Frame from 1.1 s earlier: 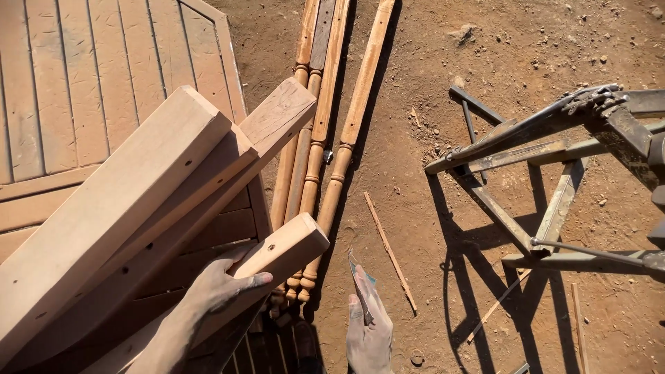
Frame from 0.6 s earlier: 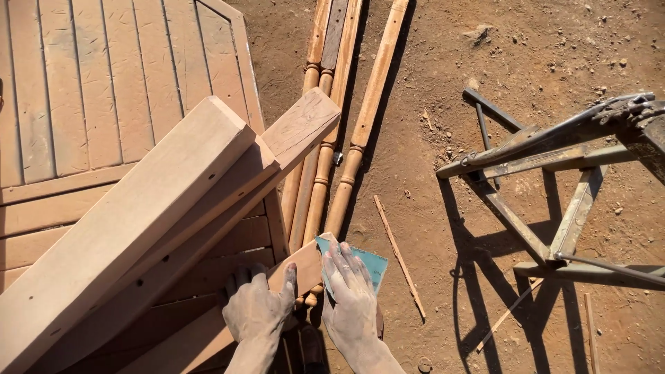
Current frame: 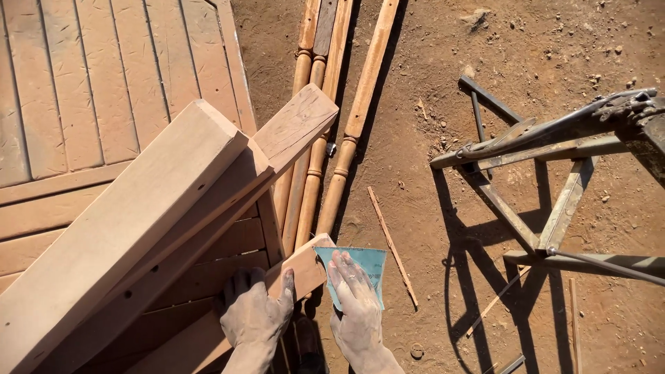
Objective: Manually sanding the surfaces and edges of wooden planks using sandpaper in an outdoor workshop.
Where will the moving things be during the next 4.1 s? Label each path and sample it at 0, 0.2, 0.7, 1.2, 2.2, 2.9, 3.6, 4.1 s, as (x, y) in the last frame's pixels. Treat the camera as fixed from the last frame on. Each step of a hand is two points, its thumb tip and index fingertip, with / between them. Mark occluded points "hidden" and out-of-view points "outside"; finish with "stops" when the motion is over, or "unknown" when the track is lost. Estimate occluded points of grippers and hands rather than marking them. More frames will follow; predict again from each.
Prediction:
smooth wooden plank with drilled holes: (215, 330) (220, 327) (217, 324) (206, 336) (205, 338) (202, 344) (211, 359) (210, 356)
blue-backed sandpaper sheet: (357, 270) (346, 249) (354, 272) (343, 251) (340, 246) (371, 334) (366, 298) (361, 289)
left hand: (286, 270)/(267, 303) (289, 268)/(271, 303) (288, 269)/(271, 304) (289, 268)/(270, 290) (289, 269)/(266, 280) (306, 301)/(269, 284) (291, 291)/(270, 299) (291, 290)/(267, 301)
right hand: (346, 312)/(333, 263) (317, 262)/(315, 236) (341, 310)/(328, 265) (315, 261)/(315, 239) (312, 256)/(312, 237) (358, 348)/(359, 330) (348, 318)/(340, 294) (324, 301)/(327, 275)

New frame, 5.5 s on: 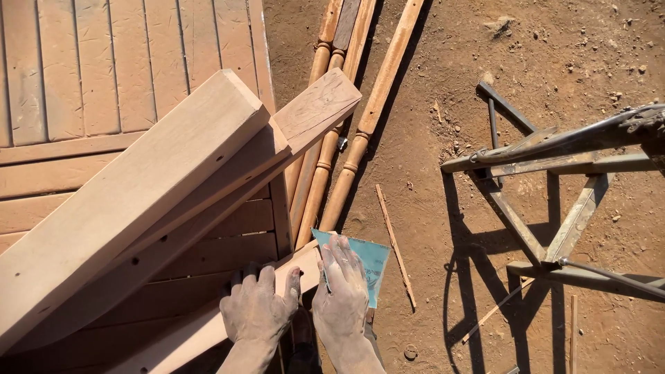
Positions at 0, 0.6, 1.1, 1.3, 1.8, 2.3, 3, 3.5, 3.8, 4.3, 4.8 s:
smooth wooden plank with drilled holes: (213, 327) (246, 300) (267, 288) (268, 282) (229, 306) (228, 311) (246, 301) (244, 302) (247, 295) (250, 297) (241, 303)
blue-backed sandpaper sheet: (359, 262) (363, 261) (362, 257) (361, 251) (371, 252) (349, 225) (350, 224) (351, 230) (359, 239) (361, 256) (360, 240)
right hand: (323, 264)/(325, 246) (355, 267)/(354, 255) (355, 274)/(355, 259) (355, 269)/(353, 251) (348, 270)/(348, 247) (352, 239)/(336, 232) (354, 238)/(340, 233) (351, 232)/(342, 229) (359, 240)/(350, 235) (362, 270)/(361, 263) (339, 254)/(335, 238)

